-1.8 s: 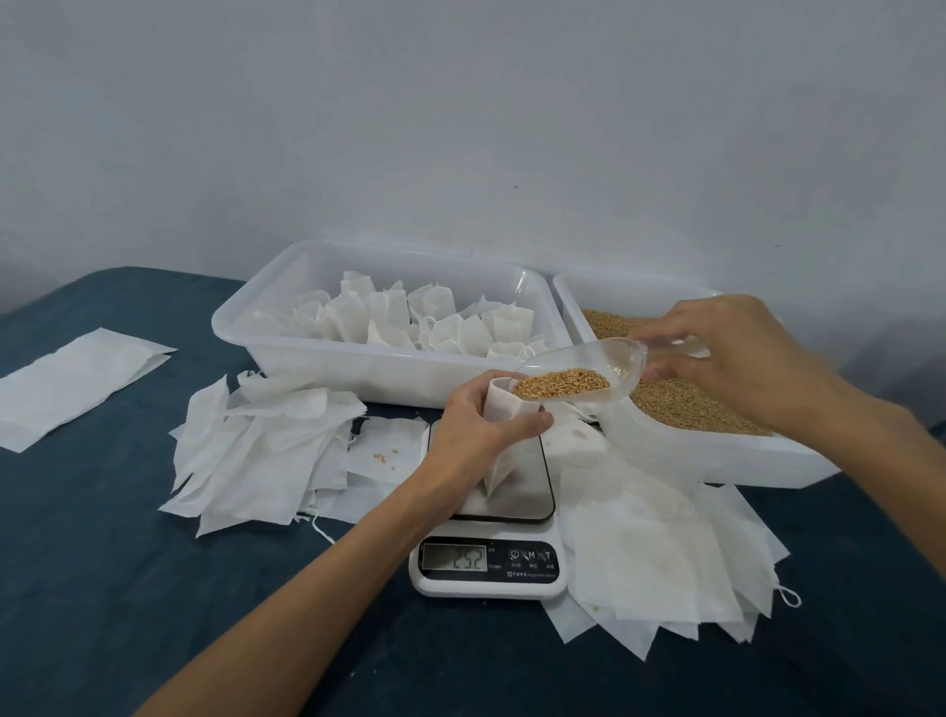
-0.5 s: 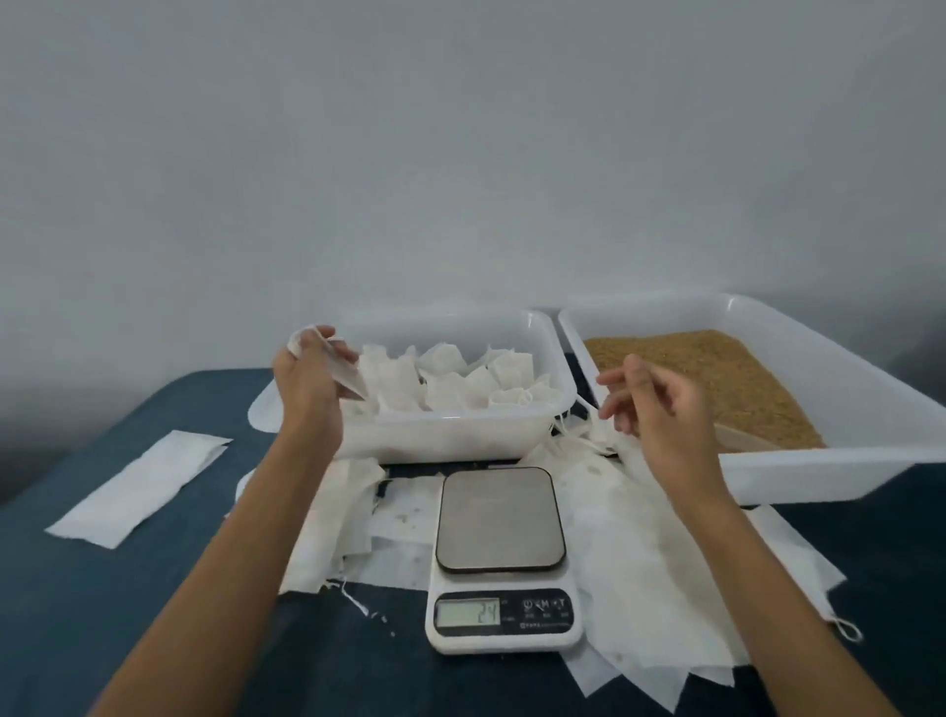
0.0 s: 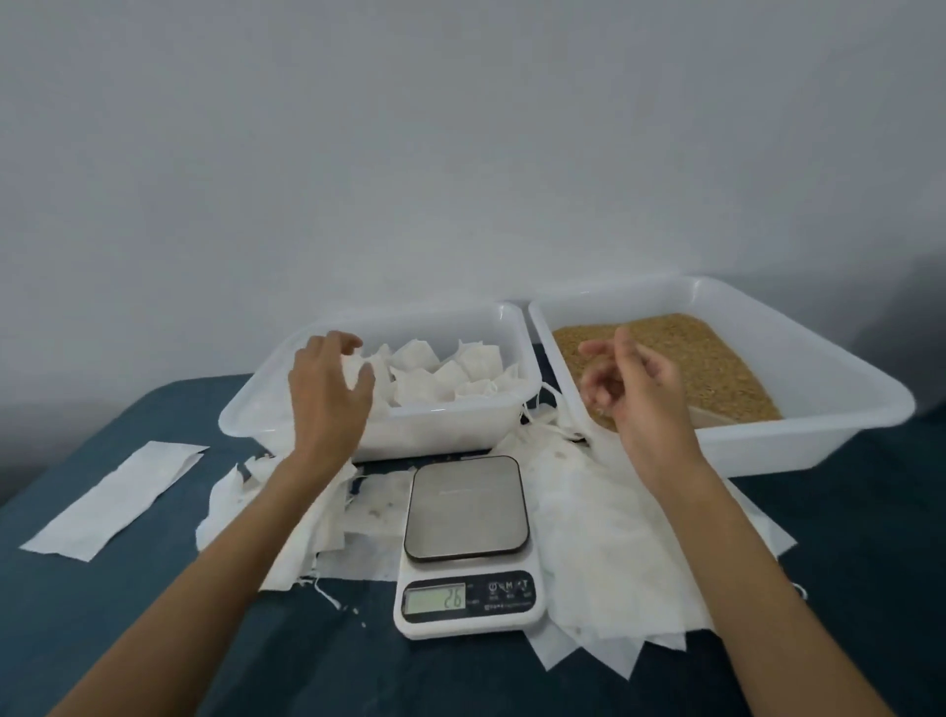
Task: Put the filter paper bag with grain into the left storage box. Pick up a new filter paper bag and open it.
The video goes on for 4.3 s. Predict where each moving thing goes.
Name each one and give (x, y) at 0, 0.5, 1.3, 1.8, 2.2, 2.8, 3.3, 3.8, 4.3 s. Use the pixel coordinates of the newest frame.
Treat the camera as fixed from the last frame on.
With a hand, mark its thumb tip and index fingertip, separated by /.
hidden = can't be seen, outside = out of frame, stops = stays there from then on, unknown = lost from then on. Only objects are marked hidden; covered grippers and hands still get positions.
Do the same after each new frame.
white filter paper bag: (352, 371) (305, 394) stops
white filter paper bag: (609, 559) (609, 559) (534, 444) (496, 449) (493, 462) (488, 434) (484, 424) (496, 426) (489, 422)
left hand: (362, 371)/(357, 353) (620, 501)/(616, 468) (503, 426)/(501, 450) (489, 437)/(471, 454) (480, 439)/(494, 437) (486, 440)/(495, 444) (483, 437)/(490, 436) (479, 440)/(487, 427) (477, 436)/(480, 424)
right hand: (622, 328)/(582, 354) (638, 329)/(594, 346) (554, 364)/(535, 373) (501, 426)/(516, 448) (476, 462)/(467, 433) (496, 429)/(497, 423) (491, 418)/(485, 425) (509, 404)/(500, 408) (520, 400)/(521, 408)

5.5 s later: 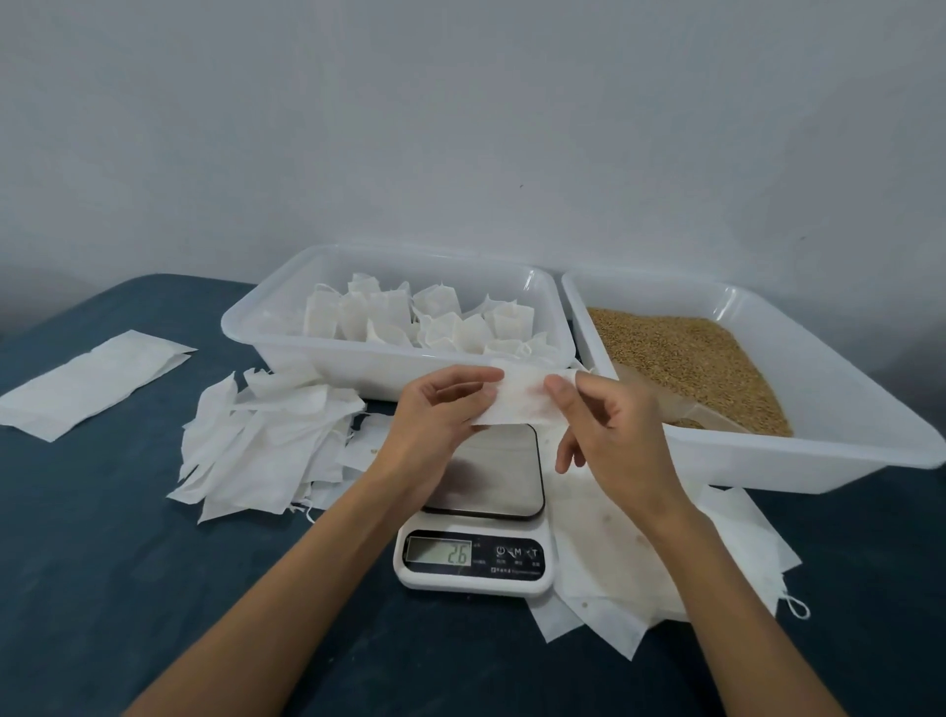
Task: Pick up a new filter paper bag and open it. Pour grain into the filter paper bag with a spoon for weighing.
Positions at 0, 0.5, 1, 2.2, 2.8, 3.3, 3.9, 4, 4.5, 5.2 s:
clear plastic scoop: (670, 402) (670, 402) (665, 398) (660, 349) (691, 339) (598, 357) (579, 365) (575, 367) (566, 370) (566, 365)
white filter paper bag: (523, 396) (522, 425) (501, 423) (489, 410) (493, 414) (502, 425) stops
left hand: (493, 395)/(504, 378) (547, 463)/(549, 384) (547, 425)/(529, 405) (528, 414)/(520, 385) (548, 408)/(527, 373) (544, 429)/(534, 393) (544, 423)/(531, 391) (545, 423)/(532, 390) (545, 424)/(538, 387) (546, 422)/(535, 382)
right hand: (551, 378)/(573, 429) (510, 427)/(570, 451) (687, 408)/(704, 387) (696, 353)/(703, 354) (725, 365)/(732, 374) (657, 372)/(640, 351) (647, 368)/(625, 333) (645, 367)/(618, 334) (629, 363)/(606, 332) (631, 351)/(608, 324)

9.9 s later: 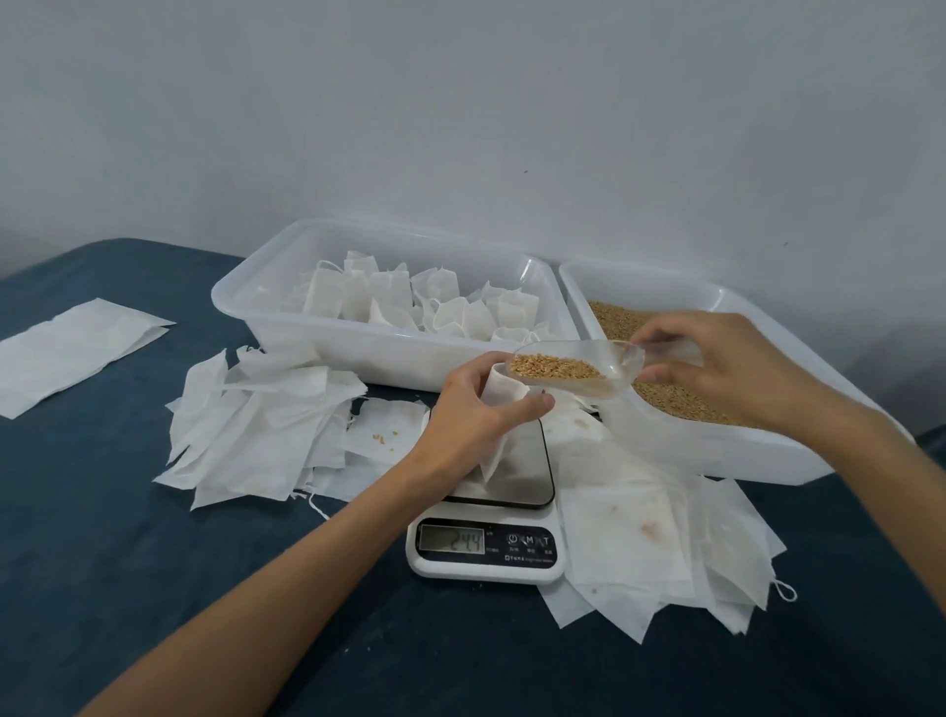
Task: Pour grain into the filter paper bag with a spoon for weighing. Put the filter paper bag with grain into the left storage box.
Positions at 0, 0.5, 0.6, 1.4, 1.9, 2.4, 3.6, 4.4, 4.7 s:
clear plastic scoop: (582, 368) (681, 345) (683, 373) (738, 392) stops
white filter paper bag: (500, 409) (506, 412) (509, 412) (474, 250) (458, 268) (443, 284) stops
white filter paper bag: (627, 532) (627, 532) (627, 532) (627, 532) (627, 532) (627, 532) (571, 413) (569, 406) (571, 403)
left hand: (551, 398)/(538, 369) (540, 390)/(539, 391) (523, 386)/(540, 411) (473, 224)/(488, 235) (534, 269)/(540, 259) (638, 491)/(639, 478) (572, 365)/(565, 387) (564, 374)/(565, 394) (565, 379)/(575, 398)
right hand: (638, 375)/(628, 355) (705, 378)/(716, 374) (714, 397)/(729, 403) (670, 334)/(659, 326) (680, 334)/(669, 321) (684, 335)/(671, 322) (567, 385)/(577, 368) (568, 401)/(578, 375) (570, 397)/(583, 375)

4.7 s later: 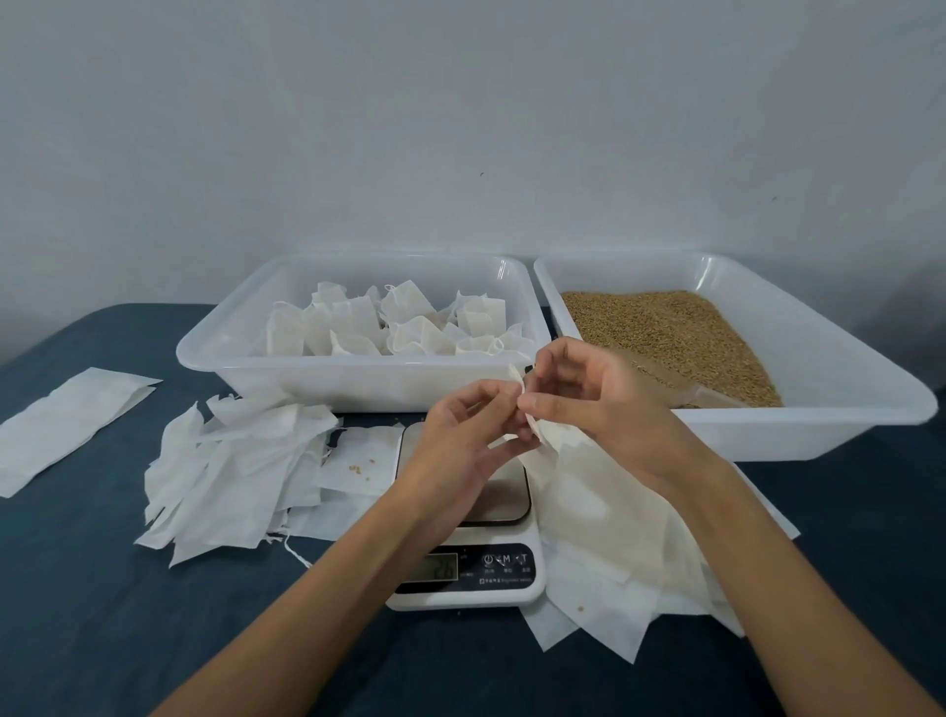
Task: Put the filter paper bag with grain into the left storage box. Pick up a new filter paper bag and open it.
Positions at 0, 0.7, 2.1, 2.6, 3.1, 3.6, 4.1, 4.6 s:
clear plastic scoop: (676, 387) (676, 387) (676, 387) (676, 387) (676, 387) (676, 387) (660, 378) (726, 361)
white filter paper bag: (526, 411) (530, 404) (523, 361) (532, 367) (522, 389) (492, 417) (469, 415) (468, 412)
left hand: (518, 386)/(529, 405) (511, 383)/(510, 409) (489, 377)/(494, 363) (488, 380)/(489, 359) (550, 422)/(516, 348) (528, 408)/(525, 383) (511, 393)/(499, 386) (505, 396)/(494, 383)
right hand: (520, 406)/(533, 381) (546, 391)/(545, 378) (559, 346)/(556, 366) (557, 346)/(566, 389) (534, 338)/(527, 382) (432, 317)/(493, 419) (694, 401)/(710, 398) (800, 340)/(806, 322)

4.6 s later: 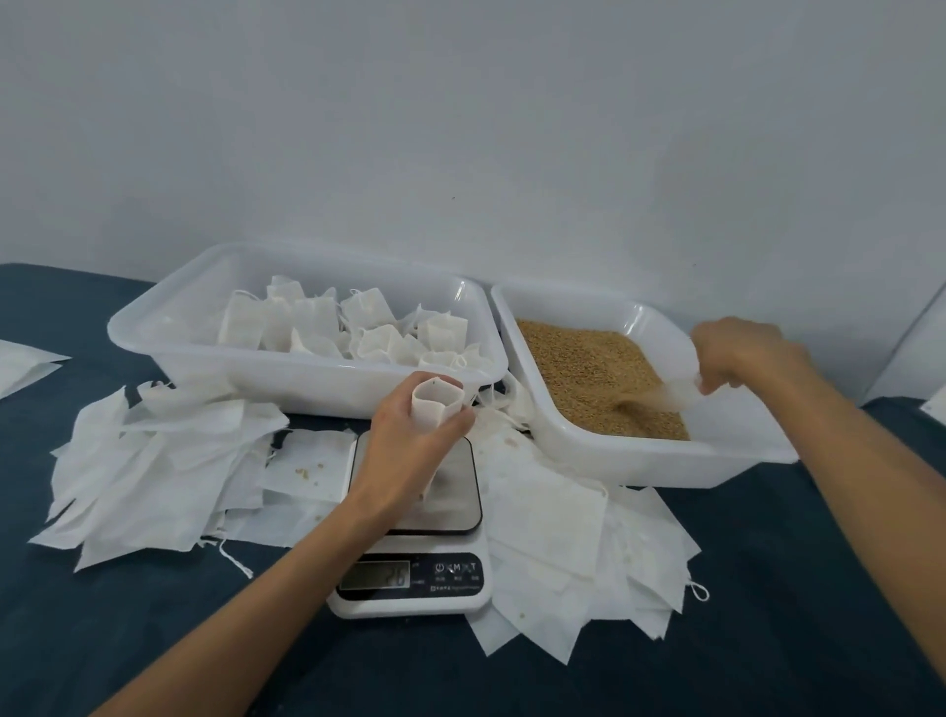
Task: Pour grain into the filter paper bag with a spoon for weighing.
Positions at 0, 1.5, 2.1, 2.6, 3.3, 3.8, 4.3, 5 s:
clear plastic scoop: (650, 398) (627, 376) (579, 354) (521, 371) (500, 378) stops
left hand: (469, 411)/(461, 397) (472, 410)/(462, 395) (480, 421)/(463, 394) (477, 426)/(461, 406) (475, 429)/(466, 409) (477, 431)/(466, 414) (476, 428)/(466, 410) (469, 429)/(465, 408)
right hand: (712, 386)/(717, 372) (664, 399)/(667, 402) (621, 378)/(608, 361) (573, 370)/(550, 346) (554, 358)/(531, 333) stops

